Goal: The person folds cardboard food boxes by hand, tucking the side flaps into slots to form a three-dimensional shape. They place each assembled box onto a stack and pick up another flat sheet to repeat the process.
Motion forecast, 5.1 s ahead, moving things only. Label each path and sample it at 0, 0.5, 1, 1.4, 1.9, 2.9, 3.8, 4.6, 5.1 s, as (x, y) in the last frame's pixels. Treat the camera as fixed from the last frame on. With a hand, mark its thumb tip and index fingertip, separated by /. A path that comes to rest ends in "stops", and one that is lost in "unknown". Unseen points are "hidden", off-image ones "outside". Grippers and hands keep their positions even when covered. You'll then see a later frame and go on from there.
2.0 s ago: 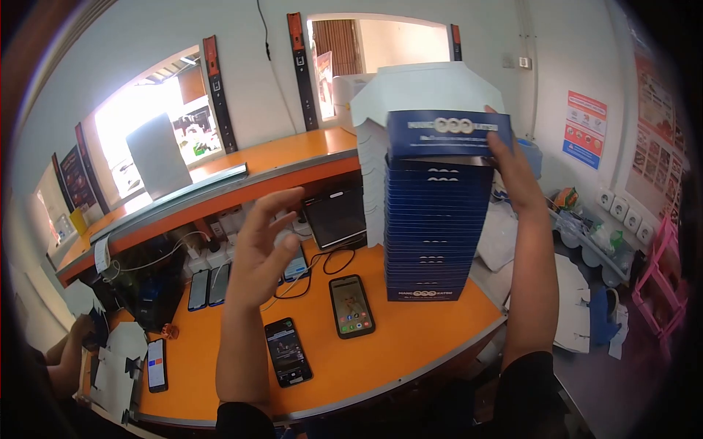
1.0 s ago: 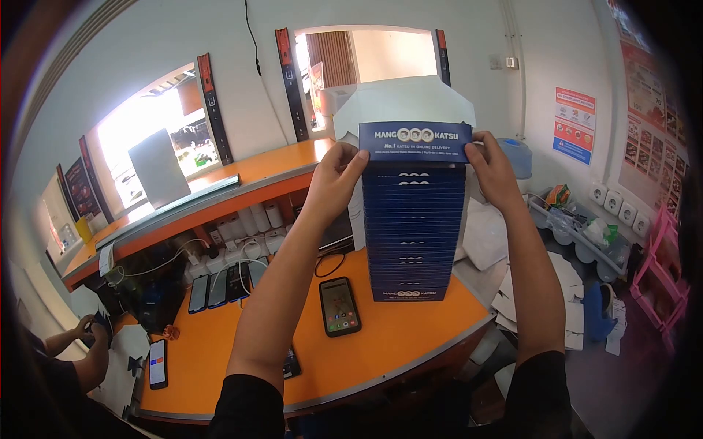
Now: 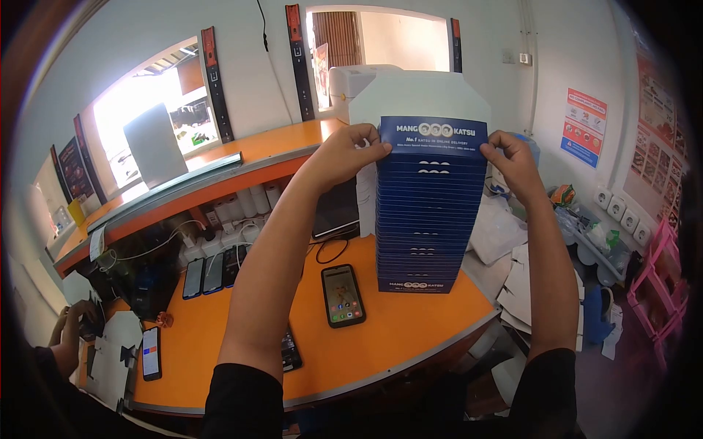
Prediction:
blue and white cardboard food box: (431, 123) (430, 126) (430, 135) (429, 134) (426, 138) (425, 139) (424, 130) stops
blue and white cardboard food box with orange lid: (538, 291) (538, 291) (538, 291) (538, 291) (538, 291) (538, 291) (538, 291) (543, 293) (572, 175)
left hand: (390, 150)/(372, 156) (389, 142)/(380, 132) (399, 145)/(388, 140) (383, 124)/(396, 139) (387, 129)/(381, 153) (369, 137)/(387, 136) (200, 177)/(210, 158) (129, 226)/(151, 193) (157, 242)/(185, 217)
right hand: (479, 147)/(489, 157) (484, 153)/(485, 148) (477, 152)/(478, 141) (476, 133)/(460, 140) (472, 140)/(474, 162) (481, 150)/(467, 141) (517, 326)/(519, 289) (525, 303)/(526, 300) (587, 197)/(585, 187)

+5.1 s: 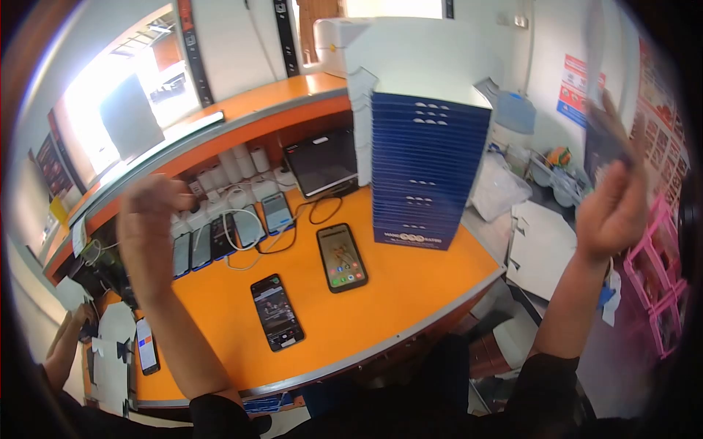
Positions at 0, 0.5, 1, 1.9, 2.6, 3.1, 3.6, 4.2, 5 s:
blue and white cardboard food box with orange lid: (602, 126) (105, 207) (88, 198) (142, 174) (171, 169) (201, 159) (190, 165) (203, 164) (206, 153)
left hand: (129, 216)/(161, 182) (185, 242)/(246, 176) (134, 199)/(159, 174) (242, 198)/(194, 160) (260, 217)/(217, 159) (279, 241)/(232, 175) (271, 237)/(228, 177) (275, 236)/(232, 184) (276, 231)/(240, 184)
right hand: (615, 151)/(611, 142) (231, 276)/(256, 283) (221, 199)/(219, 195) (236, 197)/(243, 176) (260, 145)/(260, 143) (275, 153)/(281, 152) (263, 154)/(272, 155) (241, 170)/(248, 176) (254, 158)/(239, 148)

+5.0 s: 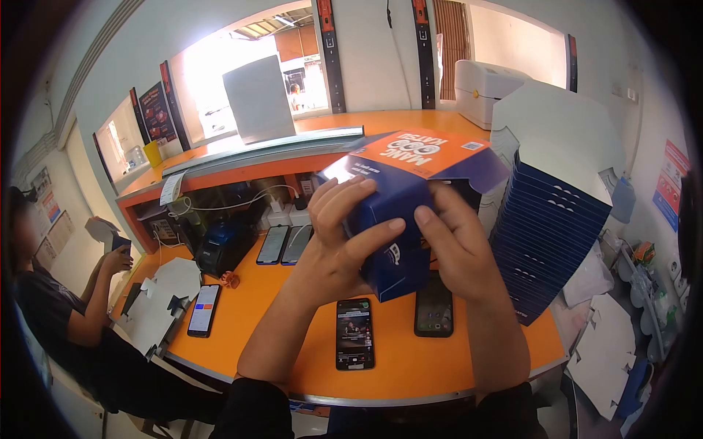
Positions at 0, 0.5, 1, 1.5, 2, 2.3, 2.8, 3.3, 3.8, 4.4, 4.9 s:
blue and white cardboard food box with orange lid: (404, 200) (413, 203) (409, 203) (340, 187) (295, 172) (406, 130) (287, 209) (311, 195) (293, 203) (326, 204) (319, 208)
left hand: (405, 272)/(403, 226) (404, 269)/(396, 226) (402, 258)/(388, 214) (377, 276)/(283, 181) (287, 299)/(217, 202) (319, 190)/(259, 169) (235, 188)/(268, 172) (288, 191)/(285, 156) (321, 202)/(305, 161) (358, 228)/(329, 166) (394, 264)/(357, 171)
right hand: (420, 204)/(402, 185) (410, 226)/(397, 189) (424, 222)/(395, 202) (407, 191)/(427, 166) (438, 172)/(411, 166) (452, 189)/(480, 160) (344, 264)/(327, 256) (342, 277)/(316, 262) (336, 284)/(317, 227) (357, 253)/(350, 196) (384, 233)/(374, 175)

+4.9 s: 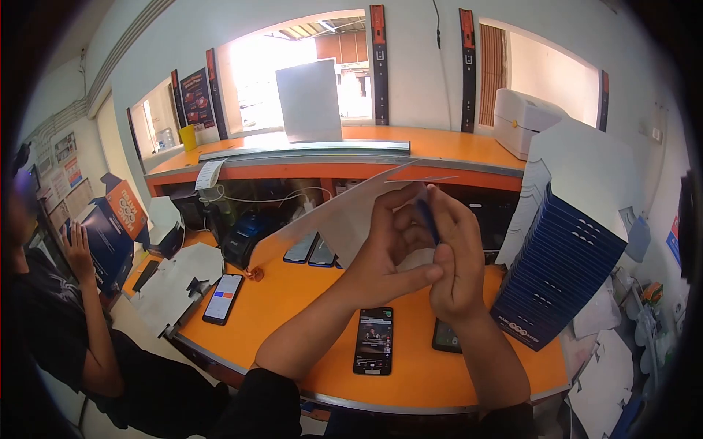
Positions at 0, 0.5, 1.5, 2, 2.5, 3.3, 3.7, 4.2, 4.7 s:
blue and white cardboard food box with orange lid: (379, 214) (392, 214) (421, 245) (434, 238) (419, 226) (488, 187) (451, 180) (452, 187) (451, 189)
left hand: (440, 273)/(414, 184) (431, 245)/(412, 179) (415, 234)/(419, 205) (414, 249)/(417, 214) (406, 234)/(402, 208) (406, 224)/(403, 185) (408, 225)/(420, 191) (407, 232)/(393, 182) (387, 224)/(402, 190)
right hand: (437, 244)/(434, 190) (460, 231)/(440, 190) (448, 234)/(447, 213) (446, 241)/(451, 227) (406, 282)/(423, 209) (552, 231)/(553, 176) (518, 225)/(517, 177) (529, 223)/(510, 192) (548, 236)/(524, 192)

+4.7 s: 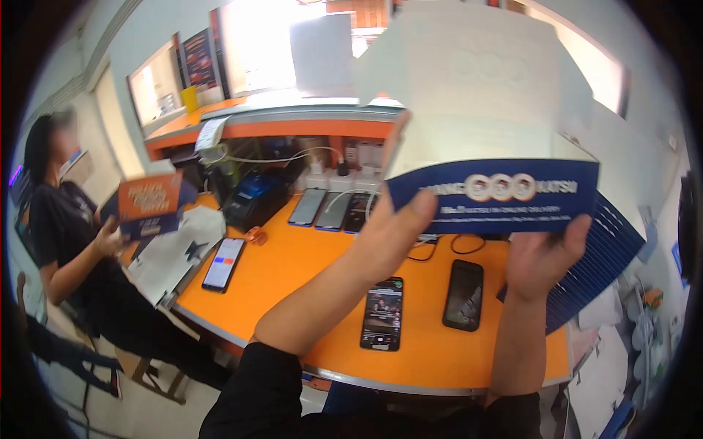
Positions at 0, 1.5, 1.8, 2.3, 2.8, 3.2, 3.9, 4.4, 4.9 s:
blue and white cardboard food box with orange lid: (489, 154) (632, 175) (629, 176) (620, 177) (620, 182) (624, 174) (617, 183) stops
left hand: (419, 185)/(431, 150) (599, 165)/(577, 162) (595, 173)/(575, 173) (592, 185)/(581, 176) (585, 182)/(578, 166) (600, 182)/(591, 159) (602, 161)/(588, 175) (600, 163)/(583, 180) (600, 159)/(581, 179)
right hand: (584, 220)/(561, 169) (652, 237)/(651, 240) (648, 232)/(650, 239) (644, 232)/(650, 219) (646, 224)/(650, 229) (647, 217)/(648, 198) (653, 210)/(638, 197) (650, 212)/(645, 200) (649, 221)/(639, 200)

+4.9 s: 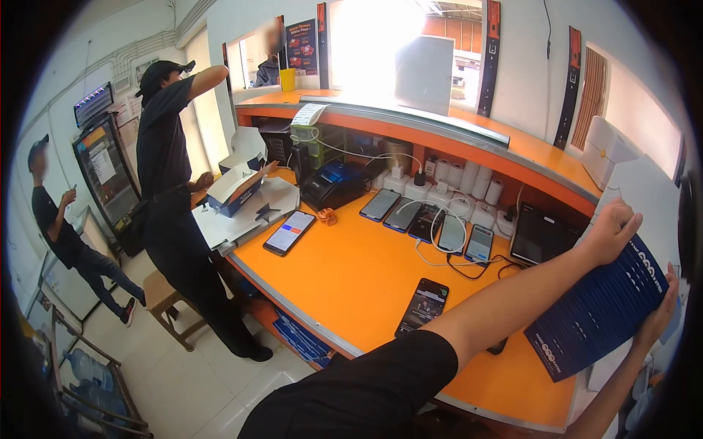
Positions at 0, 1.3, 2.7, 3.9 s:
left hand: (638, 214)/(620, 231) (625, 216)/(629, 205) (629, 222)/(633, 212) (628, 226)/(626, 207)

